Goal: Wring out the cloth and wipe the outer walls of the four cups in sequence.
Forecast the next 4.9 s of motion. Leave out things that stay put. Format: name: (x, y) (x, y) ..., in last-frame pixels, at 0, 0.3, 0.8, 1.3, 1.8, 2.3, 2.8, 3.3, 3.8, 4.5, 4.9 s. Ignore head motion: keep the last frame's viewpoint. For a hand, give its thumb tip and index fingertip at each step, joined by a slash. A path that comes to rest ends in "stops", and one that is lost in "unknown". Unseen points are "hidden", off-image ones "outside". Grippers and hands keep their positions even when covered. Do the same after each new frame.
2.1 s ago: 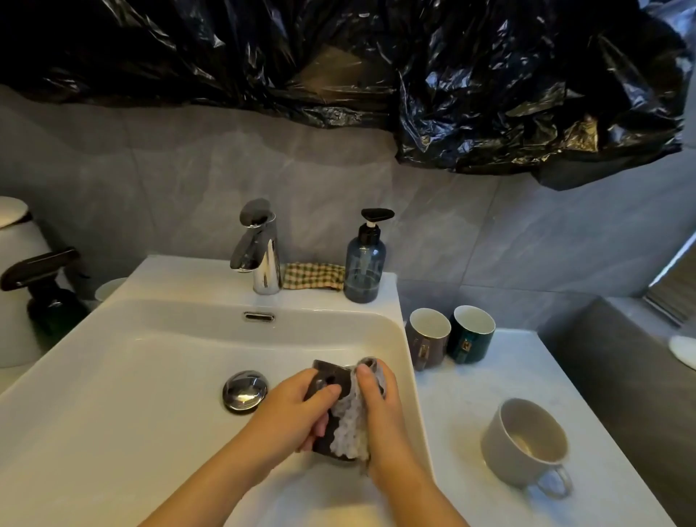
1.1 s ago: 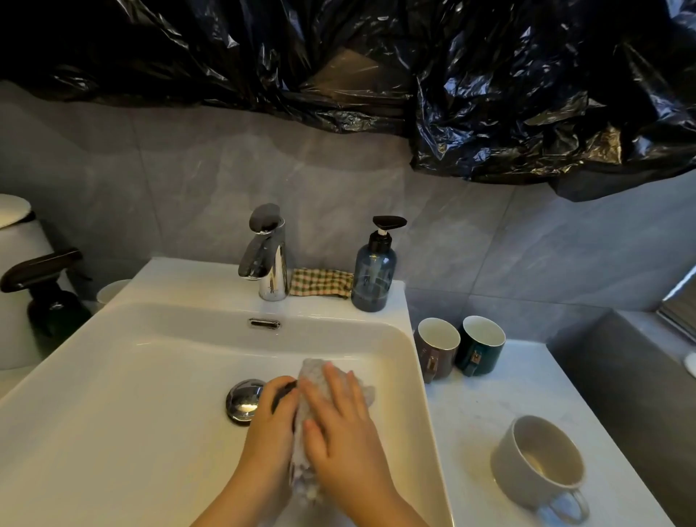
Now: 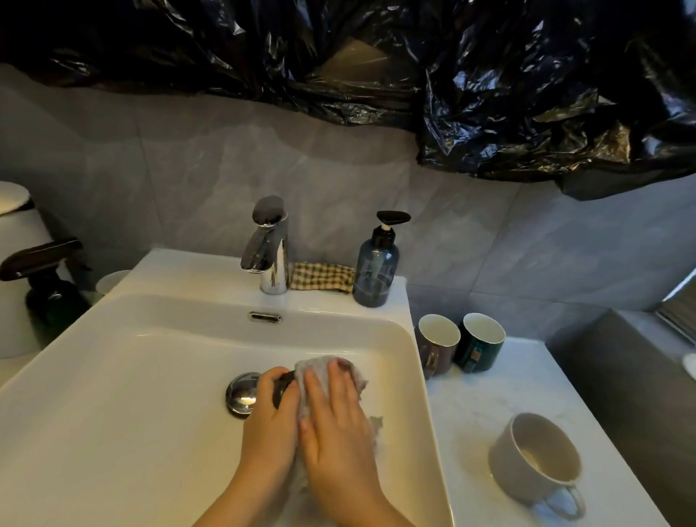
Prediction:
dark grey mug: (307, 413) (311, 410) (315, 406) (316, 411) (320, 400) (318, 405) (331, 411) (334, 416) (346, 427) (320, 415) (336, 436)
grey dotted cloth: (326, 407) (320, 411) (326, 411) (342, 419) (334, 423) (341, 421) (364, 426) (371, 433) (382, 448) (358, 428) (377, 434)
left hand: (294, 374)/(299, 364) (296, 373)/(300, 362) (302, 374)/(300, 366) (301, 374)/(309, 367) (355, 386)/(315, 365) (317, 377)/(337, 375) (315, 362)/(327, 370) (355, 427)/(326, 358) (367, 462)/(343, 367) (334, 401)/(315, 367) (347, 433)/(330, 375)
right hand: (307, 425)/(312, 375) (308, 392)/(322, 351) (333, 370)/(345, 335) (345, 369)/(345, 341) (339, 374)/(347, 340) (354, 373)/(365, 337) (377, 392)/(362, 364) (360, 374)/(341, 386) (383, 379)/(345, 388) (353, 376)/(338, 371) (376, 402)/(359, 407)

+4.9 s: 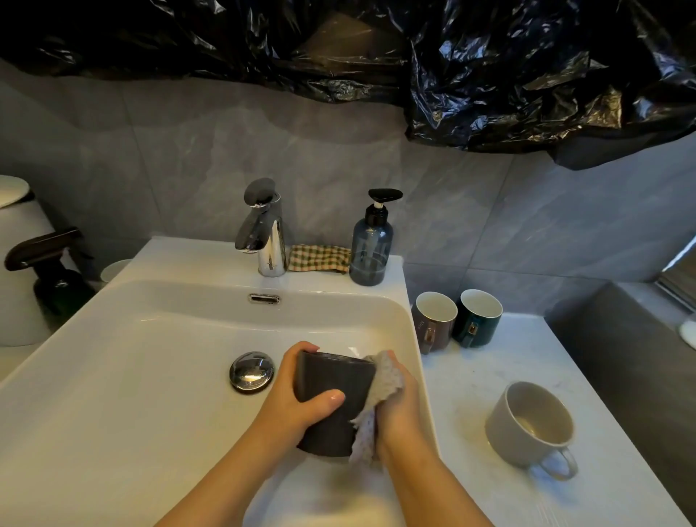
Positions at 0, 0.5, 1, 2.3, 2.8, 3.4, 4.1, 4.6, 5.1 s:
dark grey mug: (332, 403) (322, 383) (316, 402) (297, 380) (316, 392) (305, 385) (312, 380) (312, 379) (310, 372)
grey dotted cloth: (374, 404) (367, 399) (374, 377) (339, 383) (356, 387) (324, 412) (335, 402) (349, 388) (332, 404)
left hand: (341, 399)/(326, 349) (331, 375)/(314, 343) (320, 371)/(319, 363) (302, 343)/(296, 349) (299, 344)/(324, 370) (305, 353)/(316, 372) (319, 358)/(315, 349) (313, 353)/(314, 347) (308, 353)/(309, 333)
right hand: (373, 374)/(356, 379) (363, 348)/(335, 362) (370, 339)/(363, 337) (344, 346)/(323, 349) (350, 336)/(337, 358) (301, 427)/(298, 419) (294, 419)/(283, 400) (300, 424)/(288, 407) (297, 396)/(290, 389)

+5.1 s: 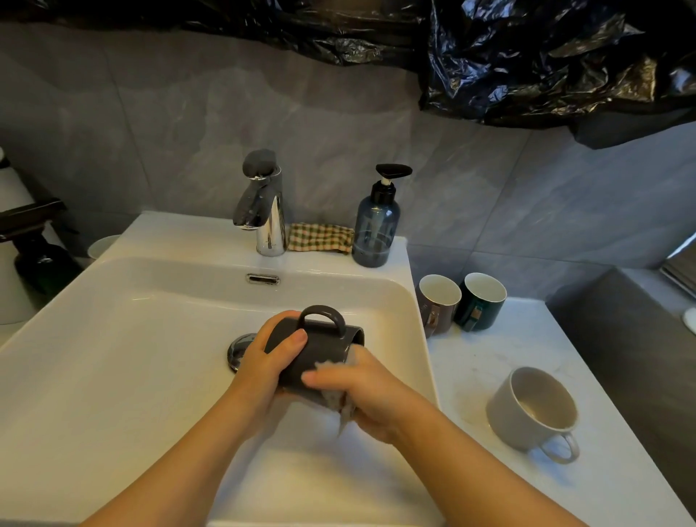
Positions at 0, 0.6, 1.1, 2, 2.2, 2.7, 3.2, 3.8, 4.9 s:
dark grey mug: (313, 356) (326, 357) (317, 356) (317, 358) (315, 358) (329, 359) (330, 360) (327, 363) (340, 325)
grey dotted cloth: (337, 389) (346, 383) (361, 378) (346, 385) (342, 387) (355, 390) (359, 391) (378, 392) (367, 345)
left hand: (312, 336)/(311, 316) (303, 325)/(312, 307) (296, 317)/(313, 329) (292, 317)/(318, 328) (294, 320)/(306, 310) (322, 336)/(321, 309) (309, 336)/(317, 309) (293, 293)/(309, 295) (315, 310)/(341, 320)
right hand: (301, 381)/(293, 374) (319, 362)/(306, 375) (288, 383)/(287, 376) (290, 383)/(284, 360) (308, 333)/(299, 329) (322, 340)/(309, 329) (325, 333)/(316, 330) (328, 325)/(327, 335) (299, 367)/(302, 300)

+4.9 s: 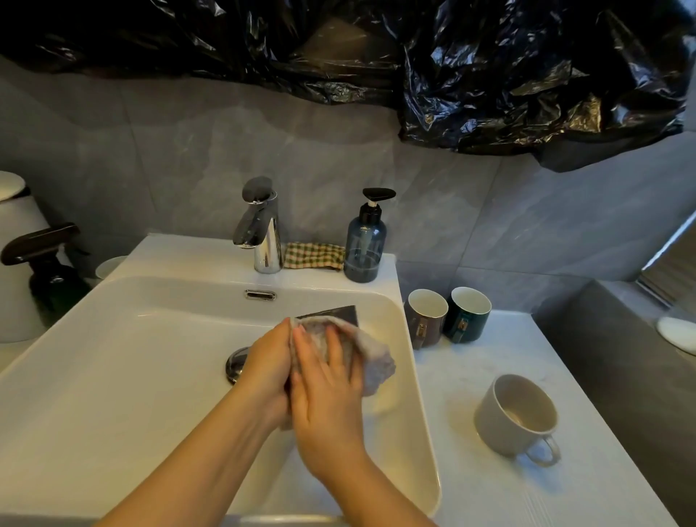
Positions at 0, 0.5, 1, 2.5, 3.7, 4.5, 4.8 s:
dark grey mug: (328, 331) (343, 356) (368, 321) (450, 348) stops
grey dotted cloth: (353, 350) (385, 369) (361, 392) (569, 431) (582, 503) (405, 404) (346, 417)
beige mug: (515, 416) (515, 416) (515, 416) (515, 416) (503, 414) (351, 349) (294, 349)
left hand: (307, 320)/(331, 329) (299, 309)/(310, 335) (325, 293)/(339, 322) (442, 357)/(454, 369) (495, 410)/(510, 439) (325, 333)/(331, 362) (276, 356)/(282, 380)
right hand: (291, 370)/(295, 310) (375, 311)/(339, 331) (366, 340)/(345, 339) (577, 394)/(567, 394) (594, 446)/(584, 453) (418, 356)/(405, 364) (366, 365)/(347, 371)

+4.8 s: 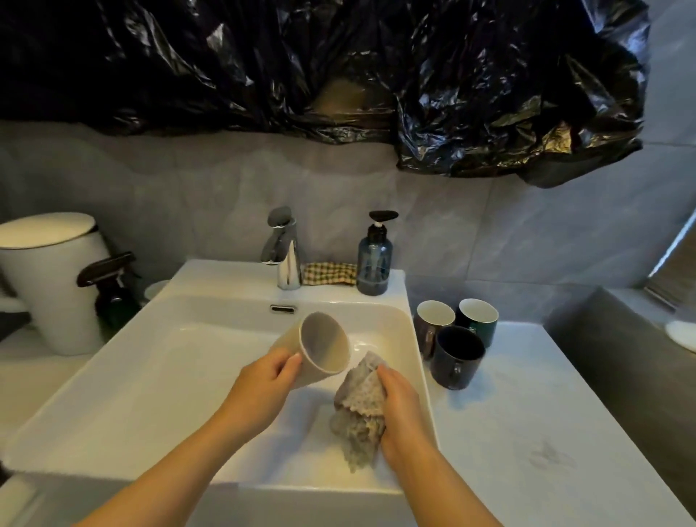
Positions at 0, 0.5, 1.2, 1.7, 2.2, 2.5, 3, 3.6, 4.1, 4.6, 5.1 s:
grey dotted cloth: (360, 411) (365, 414) (373, 407) (349, 333) (343, 341) (337, 349) (370, 366) (342, 351) (341, 345) (361, 361) (350, 367)
beige mug: (312, 350) (307, 337) (310, 349) (332, 370) (322, 371) (326, 371) (343, 373) (331, 382) (322, 373) (338, 375) (323, 362)
left hand: (297, 353)/(302, 374) (303, 358)/(286, 374) (290, 331)/(297, 349) (323, 350)/(317, 362) (317, 344)/(312, 356) (314, 349)/(306, 364) (319, 344)/(316, 368) (318, 343)/(327, 328) (316, 339)/(322, 329) (319, 344)/(327, 334) (303, 331)/(315, 323)
right hand: (375, 363)/(360, 371) (387, 370)/(369, 373) (394, 366)/(378, 357) (349, 334)/(348, 310) (318, 361)/(304, 332) (337, 339)/(336, 313) (369, 331)/(357, 330) (329, 354)/(322, 327) (324, 344)/(325, 317) (349, 325)/(341, 323) (344, 348)/(339, 334)

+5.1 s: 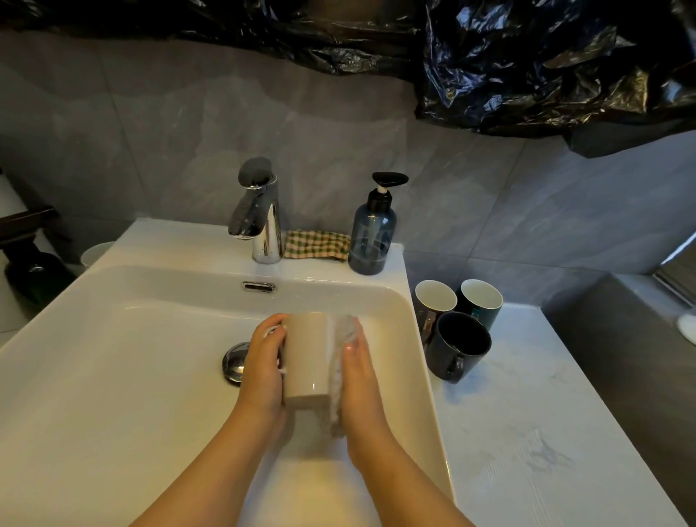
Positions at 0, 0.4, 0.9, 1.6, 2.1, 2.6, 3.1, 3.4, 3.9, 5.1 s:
grey dotted cloth: (343, 372) (347, 382) (353, 379) (325, 364) (357, 367) (358, 372) (363, 371) (323, 363) (324, 375) (362, 359)
beige mug: (308, 360) (320, 361) (321, 356) (299, 353) (322, 367) (322, 364) (332, 364) (299, 352) (314, 358) (318, 377)
left hand: (284, 324)/(300, 316) (292, 327)/(305, 313) (283, 318)/(287, 304) (311, 332)/(308, 327) (328, 343)/(323, 334) (319, 336)/(320, 339) (323, 328)/(308, 312) (335, 341)/(316, 333) (317, 338)/(345, 356) (334, 374)/(308, 323)
right hand: (336, 349)/(329, 327) (356, 320)/(333, 314) (369, 323)/(335, 317) (333, 331)/(352, 307) (360, 313)/(330, 316) (358, 320)/(328, 317) (373, 319)/(338, 327) (329, 330)/(343, 298) (340, 324)/(343, 308) (358, 321)/(335, 336)

